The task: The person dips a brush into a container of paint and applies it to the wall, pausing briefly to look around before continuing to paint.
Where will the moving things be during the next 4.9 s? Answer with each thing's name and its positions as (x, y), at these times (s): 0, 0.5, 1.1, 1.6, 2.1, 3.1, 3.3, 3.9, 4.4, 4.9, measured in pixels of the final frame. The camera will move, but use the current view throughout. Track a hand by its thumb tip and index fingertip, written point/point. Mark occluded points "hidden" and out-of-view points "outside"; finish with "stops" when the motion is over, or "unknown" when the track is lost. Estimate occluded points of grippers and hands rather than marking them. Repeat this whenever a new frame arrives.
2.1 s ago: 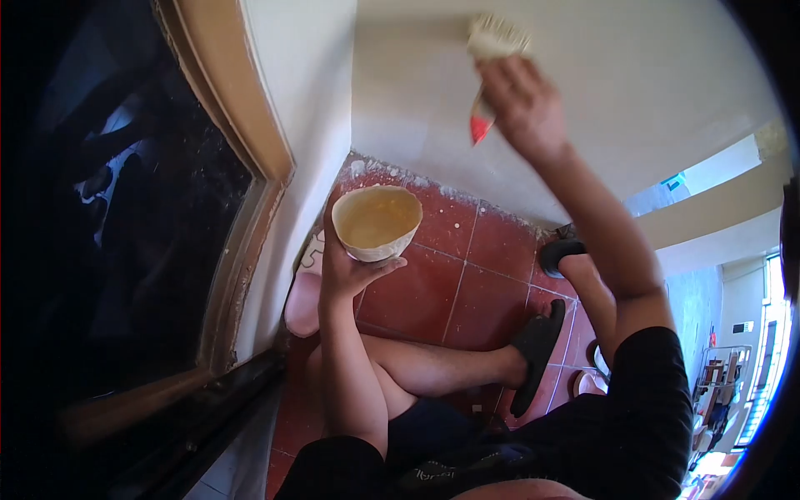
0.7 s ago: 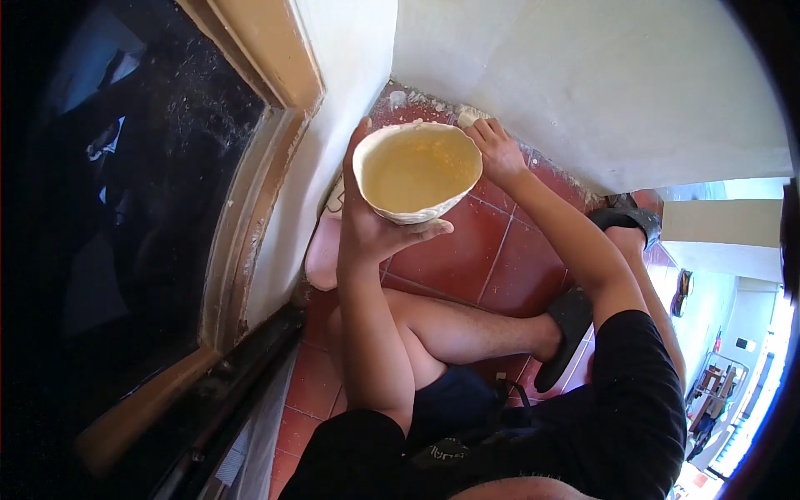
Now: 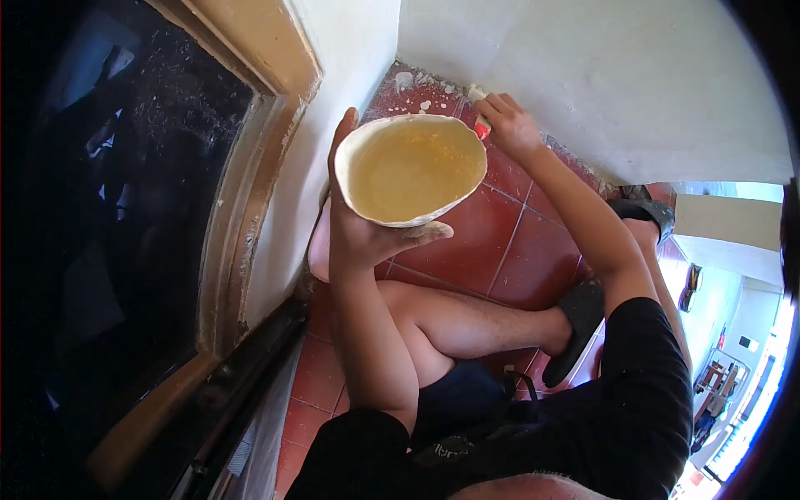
white paint container: (411, 170) (422, 171) (410, 176) (420, 177) (432, 178) (434, 171) (441, 173) (434, 179) (426, 183) (427, 184)
paintbrush with red-tipped handle: (480, 110) (490, 96) (496, 93) (556, 59) (554, 88) (486, 126) (523, 81) (551, 54) outside outside
left hand: (452, 243)/(347, 110) (456, 248)/(353, 111) (450, 250)/(342, 115) (459, 251)/(353, 114) (471, 253)/(366, 107) (472, 244)/(369, 108) (478, 247)/(374, 110) (469, 255)/(367, 113) (460, 258)/(359, 115) (458, 259)/(358, 117)
right hand: (487, 119)/(478, 105) (499, 108)/(488, 93) (505, 109)/(488, 83) (559, 73)/(551, 54) (551, 102)/(544, 82) (493, 139)/(484, 123) (532, 98)/(521, 79) (551, 77)/(541, 52) unknown

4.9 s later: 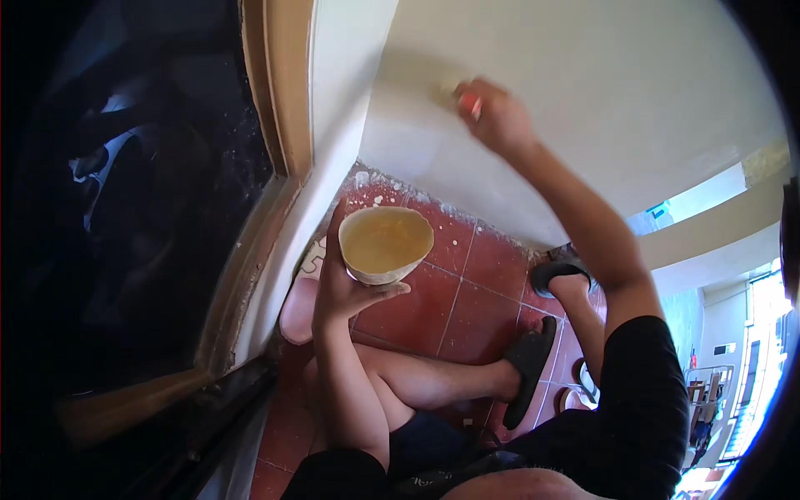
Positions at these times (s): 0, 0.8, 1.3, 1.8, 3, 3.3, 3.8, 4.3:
paintbrush with red-tipped handle: (460, 96) (448, 119) (420, 186) (454, 159) (424, 183) (418, 181) (471, 145) (430, 174)
right hand: (459, 111)/(452, 99) (453, 129)/(446, 120) (424, 204)/(413, 193) (450, 170)/(447, 159) (429, 194)/(419, 182) (425, 189)/(416, 179) (470, 156)/(463, 142) (436, 186)/(427, 173)

